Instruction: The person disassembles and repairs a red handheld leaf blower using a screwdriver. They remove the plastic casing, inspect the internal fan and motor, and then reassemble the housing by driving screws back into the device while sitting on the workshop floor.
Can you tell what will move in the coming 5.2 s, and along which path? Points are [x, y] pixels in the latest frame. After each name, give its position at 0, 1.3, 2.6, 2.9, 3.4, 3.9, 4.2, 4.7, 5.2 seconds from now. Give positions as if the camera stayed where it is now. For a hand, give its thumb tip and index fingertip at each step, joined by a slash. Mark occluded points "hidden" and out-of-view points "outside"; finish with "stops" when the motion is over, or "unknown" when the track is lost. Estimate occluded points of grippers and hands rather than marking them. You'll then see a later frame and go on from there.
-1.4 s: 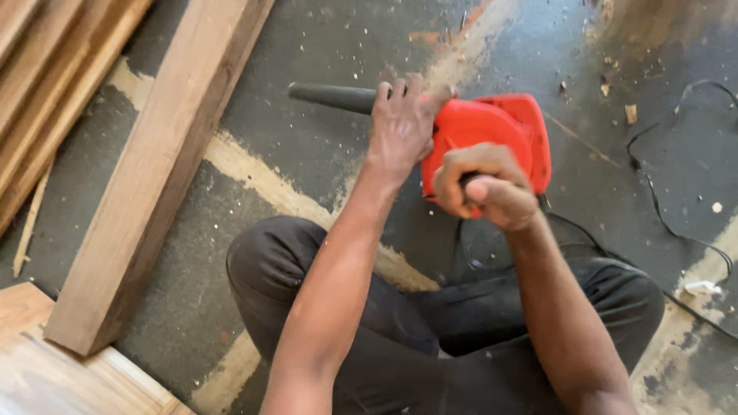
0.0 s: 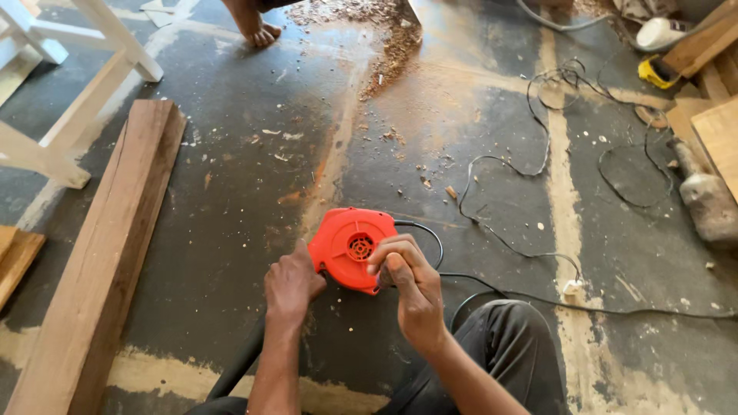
red handheld leaf blower: [351, 248] [347, 249] [349, 251] [352, 251] [351, 253] [329, 248] [330, 245] [334, 245] [325, 246]
purple-handled screwdriver: [386, 272] [386, 257] [369, 273] [365, 283] [371, 281] stops
left hand: [309, 269]/[303, 252] [315, 273]/[304, 255] [316, 272]/[306, 249] [316, 270]/[307, 241] [324, 267]/[313, 234] [383, 302]/[385, 273] [381, 296]/[373, 270] [372, 301]/[375, 276] [375, 304]/[371, 271]
right hand: [395, 257]/[377, 264] [367, 257]/[377, 242] [372, 282]/[375, 253] [370, 296]/[367, 271] [359, 298]/[371, 284] [377, 289]/[370, 262] [369, 303]/[375, 270] [379, 289]/[372, 269] [381, 286]/[373, 271]

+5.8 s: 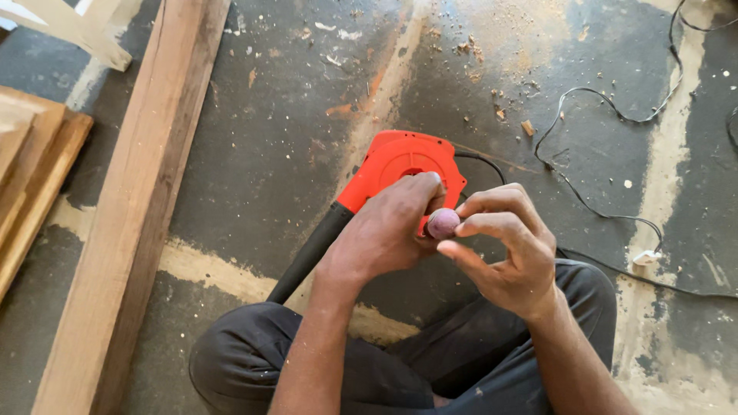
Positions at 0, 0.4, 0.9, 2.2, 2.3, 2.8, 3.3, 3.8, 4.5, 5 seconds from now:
purple-handled screwdriver: [443, 224] [440, 220] [432, 222] [451, 213] [446, 217] [448, 224] [515, 199] [546, 135] [574, 130] [585, 57]
left hand: [446, 236]/[433, 203] [434, 241]/[442, 217] [427, 245]/[435, 217] [409, 221]/[422, 218] [412, 225]/[420, 219] [420, 231]/[415, 214] [398, 245]/[401, 244] [366, 235]/[366, 234] [360, 219]/[360, 218] [373, 246]/[360, 239]
right hand: [439, 242]/[463, 225] [445, 233]/[446, 209] [448, 228]/[443, 215] [462, 230]/[454, 187] [451, 235]/[454, 193] [442, 245]/[453, 206] [516, 214]/[537, 176] [566, 148]/[566, 147] [597, 157]/[570, 139] [612, 69]/[566, 64]

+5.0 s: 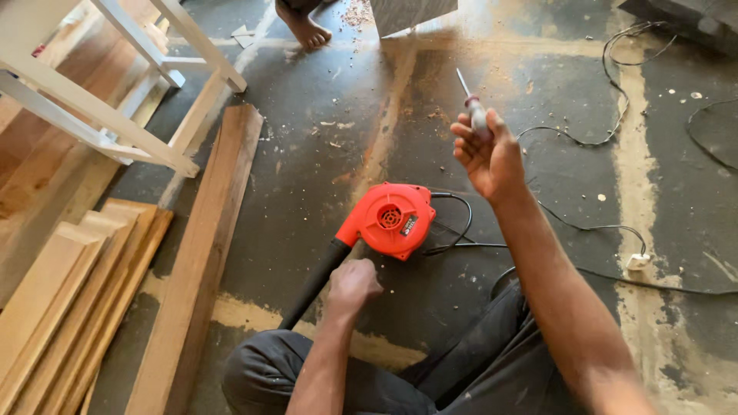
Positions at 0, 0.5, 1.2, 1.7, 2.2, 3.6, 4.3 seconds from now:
red handheld leaf blower: [387, 219] [377, 212] [379, 216] [416, 234] [438, 248] [432, 258] [455, 252]
purple-handled screwdriver: [475, 111] [459, 108] [471, 97] [433, 165] [426, 202] [389, 219] [378, 226]
left hand: [377, 284]/[366, 280] [334, 231]/[320, 212] [351, 246]/[332, 227] [373, 255]/[363, 230] [392, 259]/[387, 225] [387, 264]/[392, 240] [392, 263]/[388, 234]
right hand: [494, 112]/[466, 118] [482, 122]/[450, 118] [508, 121]/[451, 107] [451, 158]/[444, 148] [421, 197]/[427, 186] [382, 229]/[381, 207] [383, 211]/[378, 218]

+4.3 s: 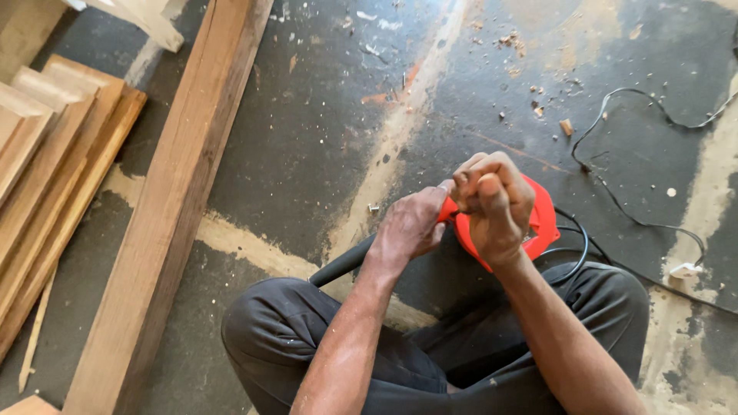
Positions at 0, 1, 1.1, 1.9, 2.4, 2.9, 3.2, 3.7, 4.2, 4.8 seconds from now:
red handheld leaf blower: [507, 221] [516, 224] [504, 231] [511, 220] [512, 234] [507, 223] [496, 225] [489, 224] [495, 224] [486, 225]
purple-handled screwdriver: [475, 196] [488, 187] [488, 187] [465, 226] [475, 202] [475, 193] [468, 190] [479, 196] [472, 205] [510, 197]
left hand: [440, 222]/[446, 189] [444, 226]/[448, 200] [445, 227]/[447, 202] [446, 221]/[447, 202] [457, 222]/[458, 216] [462, 222]/[456, 210] [460, 224]/[458, 207] [461, 228]/[446, 217] [448, 241]/[445, 183] [436, 239]/[465, 209]
right hand: [495, 181]/[472, 182] [501, 167]/[475, 177] [507, 167]/[482, 168] [471, 170]/[447, 202] [504, 154]/[465, 171] [449, 190]/[464, 180] [448, 189]/[469, 169] [489, 200]/[483, 165] [466, 215]/[462, 180] [541, 180]/[506, 188]

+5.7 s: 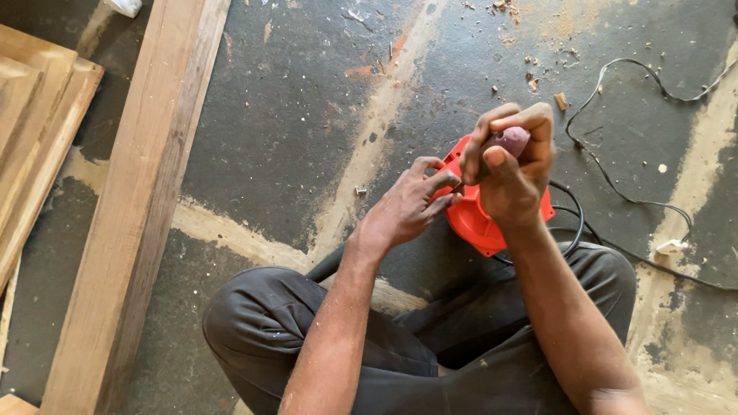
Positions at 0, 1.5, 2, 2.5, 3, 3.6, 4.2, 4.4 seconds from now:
red handheld leaf blower: [482, 207] [506, 197] [508, 212] [500, 213] [500, 206] [495, 207] [499, 203] [500, 200]
purple-handled screwdriver: [502, 145] [494, 165] [496, 174] [489, 172] [479, 175] [469, 164] stops
left hand: [458, 200]/[457, 184] [453, 198]/[457, 178] [458, 201]/[460, 190] [457, 201]/[452, 191] [456, 200]/[452, 184] [451, 196]/[453, 163] [452, 193]/[454, 181] [452, 192]/[443, 184]
right hand: [497, 155]/[502, 130] [534, 158]/[488, 148] [484, 185]/[513, 153] [486, 179]/[503, 153] [501, 174]/[474, 153] [477, 172]/[466, 145] [488, 169]/[464, 140] [460, 190]/[470, 146]

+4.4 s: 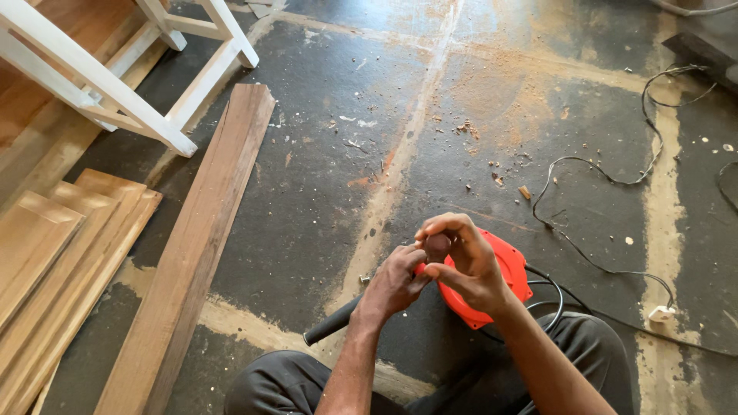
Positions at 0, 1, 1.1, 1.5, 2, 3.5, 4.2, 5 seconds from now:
purple-handled screwdriver: [436, 248] [437, 247] [437, 246] [427, 250] [434, 241] [431, 244] [427, 240] [416, 244]
left hand: [436, 274]/[427, 268] [435, 277]/[436, 259] [434, 276]/[430, 263] [428, 266]/[426, 247] [432, 276]/[431, 260] [430, 279]/[432, 251] [428, 279]/[433, 255] [426, 281]/[431, 260]
right hand: [429, 267]/[431, 232] [453, 242]/[429, 233] [455, 237]/[432, 226] [418, 267]/[425, 229] [446, 246]/[431, 222] [427, 259]/[429, 224] [421, 261]/[428, 225] [430, 255]/[413, 237]

